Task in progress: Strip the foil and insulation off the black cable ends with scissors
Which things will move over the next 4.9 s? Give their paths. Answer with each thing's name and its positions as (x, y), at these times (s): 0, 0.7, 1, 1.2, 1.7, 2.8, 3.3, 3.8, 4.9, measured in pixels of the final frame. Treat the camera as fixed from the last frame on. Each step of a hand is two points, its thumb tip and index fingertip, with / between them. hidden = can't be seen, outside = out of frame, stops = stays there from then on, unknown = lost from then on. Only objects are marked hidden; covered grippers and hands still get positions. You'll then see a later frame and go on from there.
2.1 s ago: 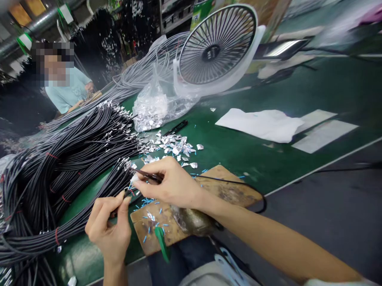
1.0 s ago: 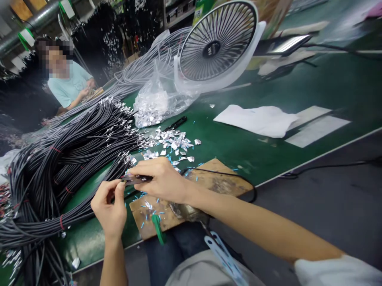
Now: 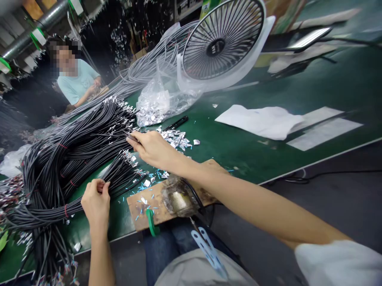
small black scissors: (133, 137) (130, 144) (134, 156) (136, 157) (135, 167) (130, 171) (135, 171) (134, 180) (135, 173)
black cable: (103, 191) (106, 175) (111, 179) (111, 182) (108, 185) (98, 188) (102, 186) (104, 189) (107, 187)
left hand: (108, 182)/(107, 185) (115, 167)/(117, 163) (119, 169)/(116, 157) (118, 171)/(119, 166) (115, 174)/(117, 173) (106, 177)/(107, 178) (109, 177)/(111, 177) (113, 175)/(121, 193) (117, 174)/(123, 179)
right hand: (127, 141)/(130, 146) (118, 144)/(124, 155) (119, 156)/(125, 166) (120, 158)/(126, 168) (122, 166)/(121, 173) (116, 171)/(112, 173) (119, 170)/(115, 173) (124, 170)/(117, 176) (121, 171)/(110, 162)

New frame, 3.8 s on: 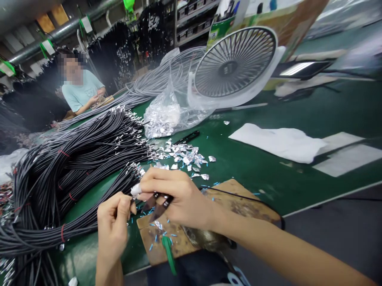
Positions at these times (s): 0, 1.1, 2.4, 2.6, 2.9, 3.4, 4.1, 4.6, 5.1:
small black scissors: (159, 203) (160, 194) (163, 167) (159, 180) (158, 194) (157, 188) (163, 197) (152, 190) (159, 191)
black cable: (117, 211) (118, 207) (122, 198) (121, 202) (121, 206) (122, 207) (118, 210) (112, 213) (115, 213)
left hand: (129, 194)/(135, 216) (132, 191)/(136, 198) (132, 189)/(134, 185) (130, 190)/(133, 188) (129, 193)/(137, 196) (132, 194)/(140, 202) (127, 197)/(129, 195) (119, 199)/(126, 204) (128, 199)/(131, 201)
right hand: (146, 190)/(136, 197) (141, 190)/(127, 177) (155, 167)/(146, 170) (145, 180)/(141, 184) (143, 183)/(138, 187) (141, 189)/(143, 194) (140, 192)/(144, 205) (137, 190)/(129, 194) (137, 191)/(133, 201)

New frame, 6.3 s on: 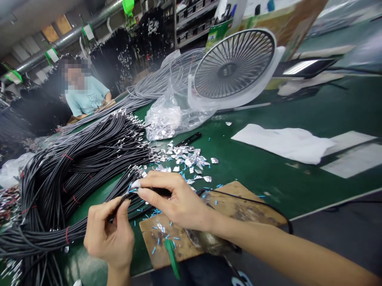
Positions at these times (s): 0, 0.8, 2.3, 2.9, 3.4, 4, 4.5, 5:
small black scissors: (158, 191) (156, 185) (160, 181) (155, 190) (159, 190) (159, 189) (163, 180) (157, 181)
black cable: (114, 213) (122, 214) (124, 211) (114, 213) (117, 211) (118, 212) (116, 211) (120, 211)
left hand: (123, 202)/(121, 199) (130, 200)/(136, 207) (133, 199)/(139, 210) (121, 200)/(128, 207) (125, 200)/(129, 204) (122, 199)/(128, 207) (125, 197)/(130, 204) (129, 197)/(134, 215)
right hand: (139, 187)/(132, 196) (135, 188)/(146, 192) (142, 183)/(147, 193) (137, 190)/(128, 190) (139, 190)/(131, 194) (141, 186)/(134, 189) (136, 186)/(148, 193) (137, 198)/(149, 207)

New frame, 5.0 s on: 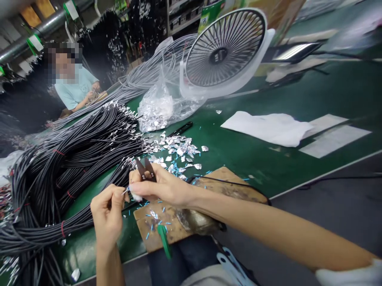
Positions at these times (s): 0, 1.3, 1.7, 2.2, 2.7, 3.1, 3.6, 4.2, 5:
small black scissors: (147, 172) (148, 170) (153, 181) (154, 175) (180, 147) (157, 177) (153, 181) (154, 176) (159, 170)
black cable: (112, 203) (114, 205) (119, 204) (118, 204) (118, 204) (118, 201) (122, 202) (122, 203) (116, 204)
left hand: (121, 189)/(126, 206) (126, 191)/(130, 201) (131, 189)/(135, 197) (130, 192)/(134, 200) (130, 192)/(134, 203) (129, 190)/(131, 197) (132, 190)/(134, 193) (131, 191)/(132, 193) (125, 192)/(129, 197)
right hand: (127, 189)/(139, 197) (133, 171)/(146, 183) (140, 174)/(144, 187) (130, 180)/(143, 190) (161, 142)/(159, 153) (139, 176)/(137, 182) (144, 180)/(141, 184) (144, 176)/(143, 185) (139, 181)/(138, 185)

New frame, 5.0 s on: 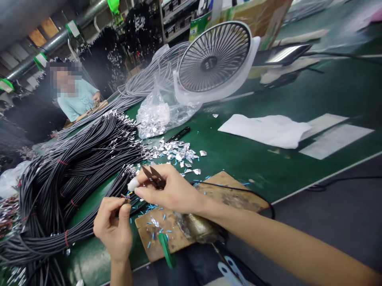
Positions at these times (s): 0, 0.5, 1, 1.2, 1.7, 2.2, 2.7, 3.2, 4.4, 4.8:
small black scissors: (155, 178) (155, 189) (154, 187) (156, 187) (154, 188) (153, 188) (152, 182) (148, 173) (151, 189) (161, 154)
black cable: (116, 213) (119, 213) (121, 213) (119, 215) (121, 216) (122, 217) (122, 217) (123, 214) (114, 207) (116, 198)
left hand: (124, 201)/(128, 205) (128, 202)/(129, 203) (130, 202)/(128, 202) (129, 202)/(127, 202) (131, 204)/(129, 202) (131, 204)/(132, 204) (131, 204)/(128, 203) (130, 202)/(133, 205) (123, 192)/(127, 196) (123, 197)/(122, 190)
right hand: (136, 190)/(135, 194) (137, 192)/(135, 194) (137, 189)/(138, 196) (137, 188)/(139, 196) (136, 191)/(137, 199) (138, 191)/(137, 199) (138, 188)/(143, 197) (139, 191)/(145, 197) (140, 184)/(126, 177) (139, 151)/(135, 165)

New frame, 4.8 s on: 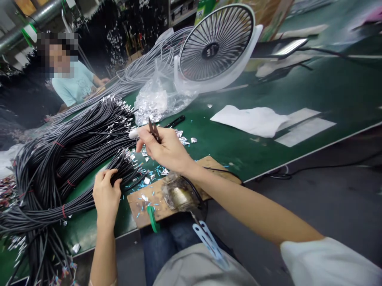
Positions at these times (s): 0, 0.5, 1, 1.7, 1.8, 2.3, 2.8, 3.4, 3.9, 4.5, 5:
small black scissors: (155, 132) (134, 163) (138, 165) (138, 158) (138, 161) (137, 161) (134, 167) (134, 167) (135, 174) (135, 168) (136, 172)
black cable: hidden hidden hidden (112, 173) (110, 176) (110, 181) (115, 181) (113, 185) stops
left hand: (117, 177)/(117, 171) (108, 165)/(107, 165) (111, 186)/(115, 187) (120, 166)/(121, 168) (116, 164)/(116, 167) (115, 170)/(117, 164) (125, 172)/(123, 176) (120, 176)/(118, 165) (118, 174)/(124, 175) (119, 173)/(120, 175) (117, 175)/(120, 175)
right hand: (134, 128)/(130, 144) (131, 163)/(130, 168) (136, 165)/(133, 168) (135, 160)/(129, 162) (137, 163)/(133, 166) (127, 161)/(125, 166) (127, 166)/(122, 170) (125, 168)/(121, 169) (127, 167)/(120, 171) (122, 168)/(121, 172) (125, 170)/(120, 172)

